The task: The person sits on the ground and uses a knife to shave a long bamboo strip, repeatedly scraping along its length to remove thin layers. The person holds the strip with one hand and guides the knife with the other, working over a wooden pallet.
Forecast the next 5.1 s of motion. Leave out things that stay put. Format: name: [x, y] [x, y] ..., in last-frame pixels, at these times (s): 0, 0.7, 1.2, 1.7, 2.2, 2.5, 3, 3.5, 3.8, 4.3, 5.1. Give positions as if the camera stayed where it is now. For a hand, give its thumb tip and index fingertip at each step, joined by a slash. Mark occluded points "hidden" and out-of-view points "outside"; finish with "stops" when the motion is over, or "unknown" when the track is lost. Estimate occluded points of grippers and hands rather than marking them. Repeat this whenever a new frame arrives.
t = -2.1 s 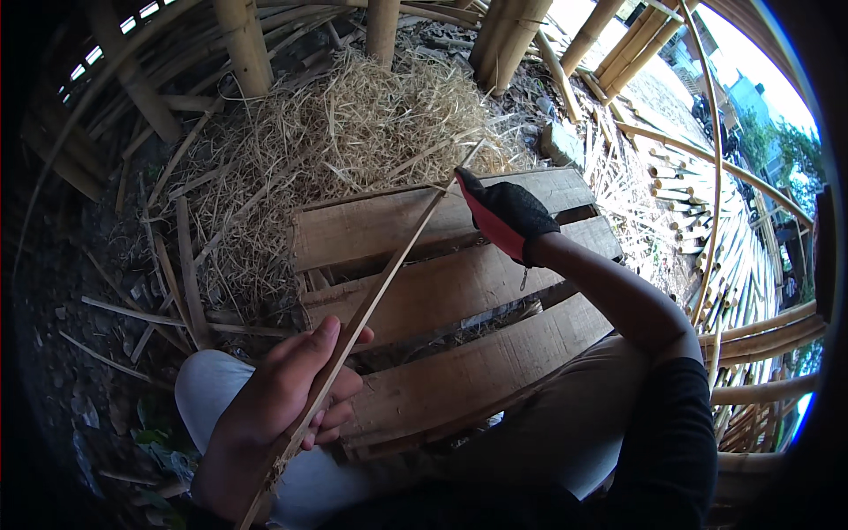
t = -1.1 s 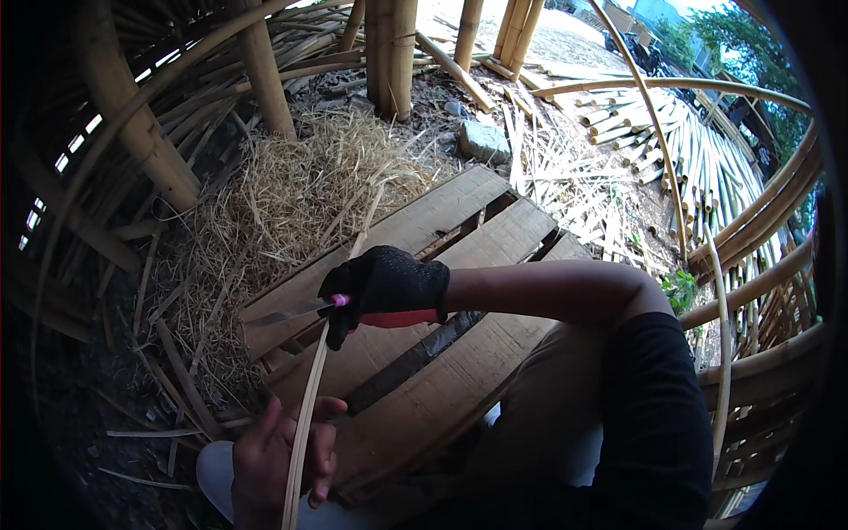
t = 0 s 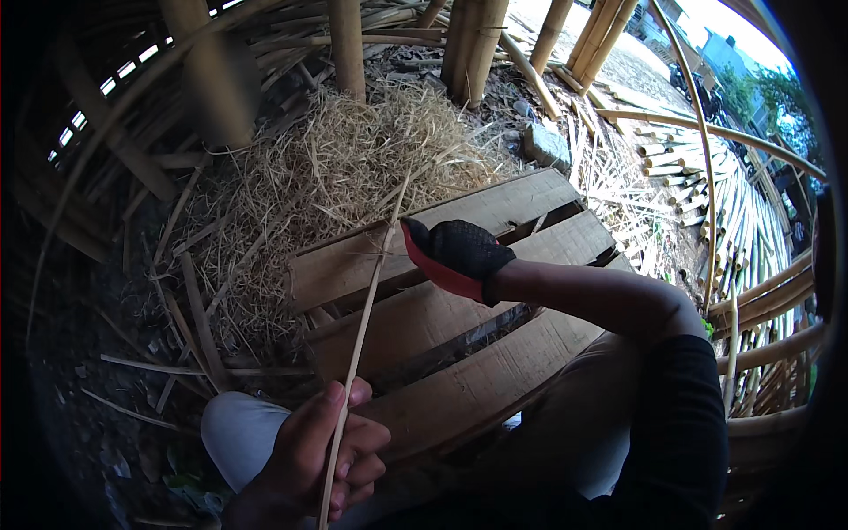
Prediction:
long bamboo strip: [355, 360] [355, 341] [346, 330] [355, 339] [358, 352] [357, 354] [359, 353] [354, 353] [360, 352] [364, 348] [359, 354]
small knife with pink handle: [391, 228] [387, 240] [371, 290] [386, 259] [412, 224] [407, 224] [407, 222] [396, 240] [407, 236] [417, 221] [408, 254]
left hand: [326, 376]/[357, 397] [320, 375]/[370, 356] [315, 348]/[367, 344] [322, 362]/[371, 364] [332, 369]/[379, 377] [332, 370]/[379, 378] [334, 369]/[380, 381] [329, 367]/[374, 374] [332, 367]/[378, 380] [338, 364]/[381, 378] [331, 366]/[374, 385]
right hand: [407, 249]/[410, 246] [428, 251]/[430, 260] [406, 305]/[393, 297] [415, 275]/[401, 264] [433, 233]/[421, 229] [427, 244]/[421, 235] [425, 239]/[419, 229] [427, 259]/[430, 253] [433, 246]/[414, 245] [441, 237]/[437, 230] [440, 250]/[436, 243]

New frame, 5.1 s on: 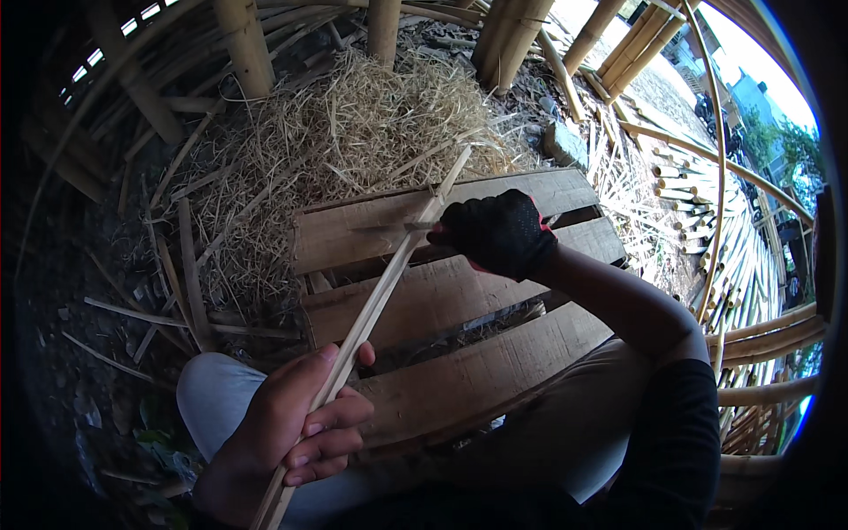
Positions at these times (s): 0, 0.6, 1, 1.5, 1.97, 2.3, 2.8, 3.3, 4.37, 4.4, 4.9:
small knife with pink handle: [416, 228] [422, 211] [422, 195] [430, 193] [427, 190] [418, 193] [411, 190] [428, 187] [429, 190] [431, 196] [423, 200]
left hand: [328, 341]/[372, 366] [324, 337]/[365, 362] [319, 335]/[359, 353] [321, 336]/[360, 353] [320, 332]/[359, 349] [313, 339]/[352, 356] [318, 338]/[356, 353] [319, 349]/[360, 370] [313, 345]/[355, 362] [312, 346]/[354, 363] [315, 364]/[356, 380]
right hand: [451, 228]/[448, 220] [447, 231]/[449, 223] [448, 213]/[448, 203] [454, 200]/[459, 195] [448, 195]/[456, 195] [437, 209]/[440, 223] [436, 201]/[439, 209] [450, 202]/[462, 203] [461, 216]/[440, 204] [460, 220]/[437, 206] [449, 217]/[446, 214]

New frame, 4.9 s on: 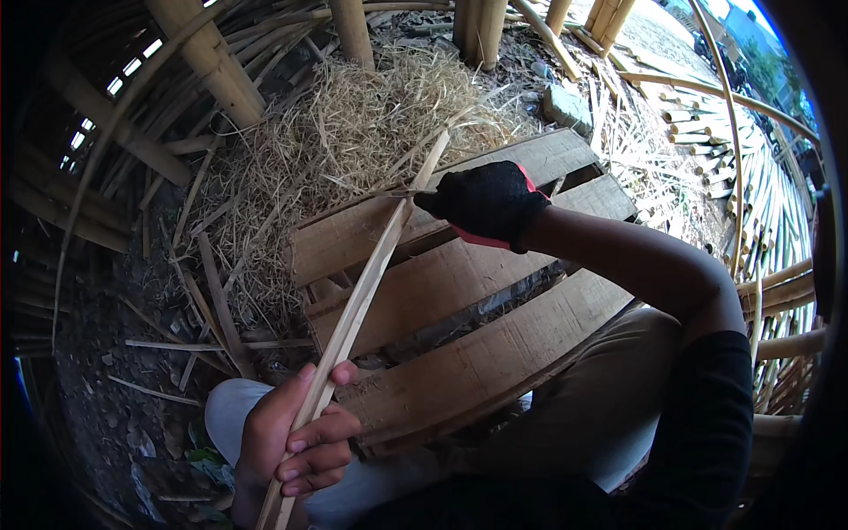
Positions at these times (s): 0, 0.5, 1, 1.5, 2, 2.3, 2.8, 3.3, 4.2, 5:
long bamboo strip: [343, 338] [352, 364] [367, 398] [371, 395] [315, 376] [294, 347] [349, 522] hidden outside [346, 413]
small knife with pink handle: [407, 195] [386, 228] [373, 302] [376, 280] [351, 173] [452, 92] [451, 188] [461, 236] [483, 368] [379, 274]
left hand: [304, 366]/[340, 377] [300, 423]/[338, 457] [335, 432]/[380, 456] [349, 415]/[383, 432] [320, 287]/[351, 321] [409, 158]/[425, 183] [426, 392]/[466, 417] unknown
right hand: [433, 207]/[434, 204] [420, 256]/[395, 244] [419, 300]/[387, 267] [389, 247]/[423, 249] [372, 146]/[403, 153] [469, 60]/[507, 100] [466, 216]/[486, 180] outside/[623, 414] [520, 413]/[545, 306] [408, 290]/[437, 269]

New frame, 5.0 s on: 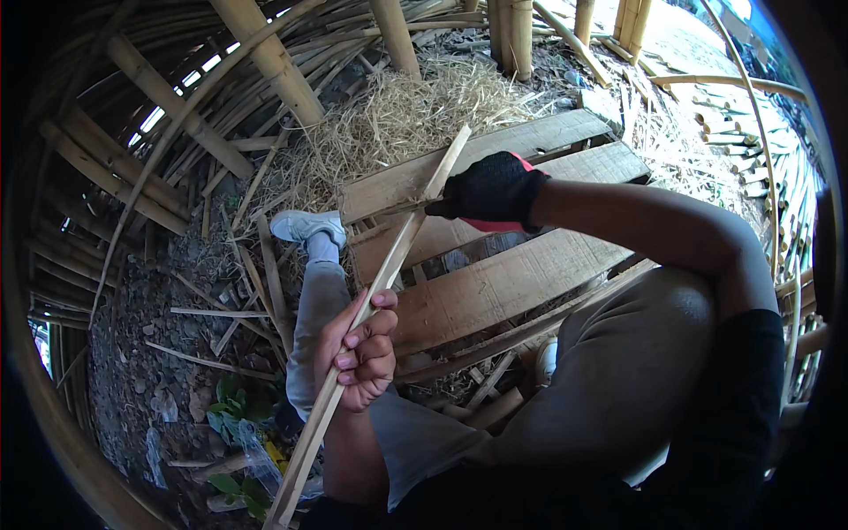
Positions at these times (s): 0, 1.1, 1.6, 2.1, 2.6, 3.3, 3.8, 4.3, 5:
long bamboo strip: [368, 307] [367, 364] [406, 333] [419, 302] [419, 303] [427, 289] [431, 295] [430, 292] [423, 291]
small knife with pink handle: [415, 204] [462, 209] [449, 235] [440, 244] [441, 246] [456, 245] [441, 238] [436, 238] [451, 220]
left hand: [363, 293]/[374, 299] [399, 316]/[400, 329] [362, 346]/[400, 367] [362, 353]/[389, 376] [368, 352]/[389, 378] [373, 341]/[390, 368] [385, 347]/[395, 374] [381, 343]/[393, 373] [367, 337]/[384, 368]
right hand: [437, 214]/[465, 207] [490, 221]/[488, 213] [491, 236]/[472, 235] [470, 286]/[463, 280] [465, 267]/[474, 263] [468, 268]/[471, 305] [456, 272]/[456, 282] [448, 265]/[458, 266] [474, 231]/[470, 211]

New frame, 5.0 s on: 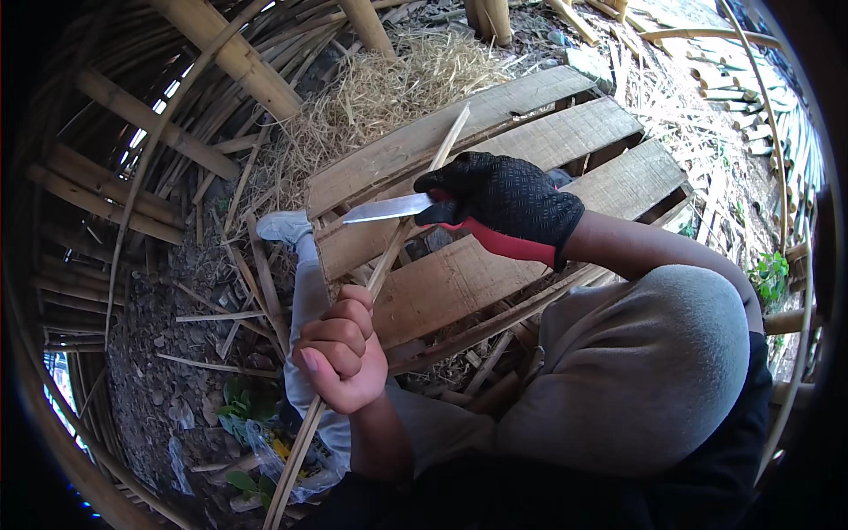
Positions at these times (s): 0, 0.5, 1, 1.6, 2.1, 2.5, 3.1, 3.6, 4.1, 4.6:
long bamboo strip: [372, 289] [371, 290] [369, 293] [366, 317] [372, 318] [368, 305] [380, 324] stops
small knife with pink handle: [408, 205] [394, 238] [391, 229] [395, 177] [404, 248] [399, 213] [403, 195] [408, 159] [395, 223] [383, 219]
left hand: [308, 345]/[342, 372] [303, 340]/[340, 370] [305, 344]/[341, 374] [297, 374]/[334, 400] [302, 375]/[339, 404] [303, 357]/[340, 387] [312, 383]/[346, 405] stops
right hand: [432, 215]/[431, 192] [429, 247]/[439, 224] [405, 201]/[443, 202] [416, 164]/[421, 149] [433, 229]/[407, 203] [430, 167]/[445, 165] [437, 227]/[388, 215] [458, 186]/[410, 181] [453, 237]/[407, 247] [422, 247]/[409, 238]

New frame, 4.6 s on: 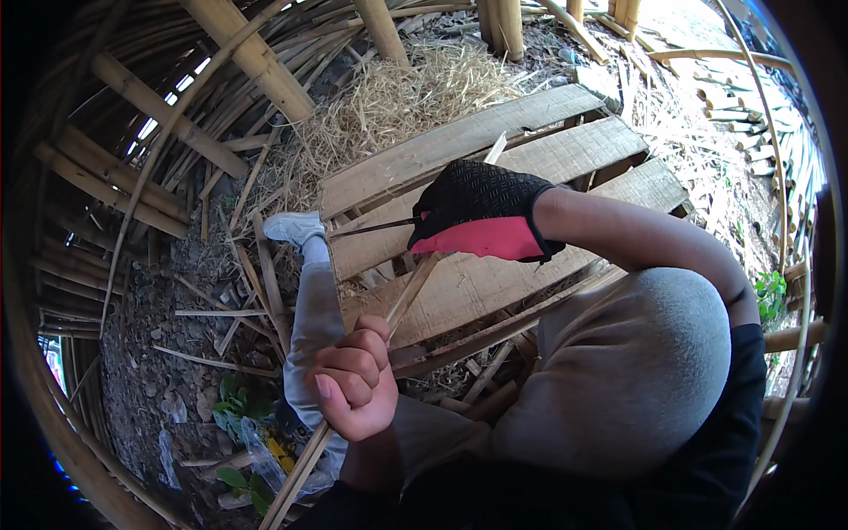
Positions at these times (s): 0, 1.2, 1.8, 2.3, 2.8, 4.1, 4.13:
small knife with pink handle: [399, 223] [441, 238] [478, 159] [463, 198] [511, 127] [488, 154] [486, 153]
left hand: [322, 374]/[352, 400] [320, 373]/[355, 401] [323, 361]/[363, 392] [312, 372]/[351, 403] [310, 369]/[349, 401] [294, 358]/[348, 399] [291, 361]/[346, 401]
right hand: [435, 251]/[423, 243] [461, 228]/[459, 217] [491, 152]/[513, 167] [479, 180]/[505, 192] [525, 130]/[556, 146] [507, 160]/[495, 157] [500, 168]/[490, 164]

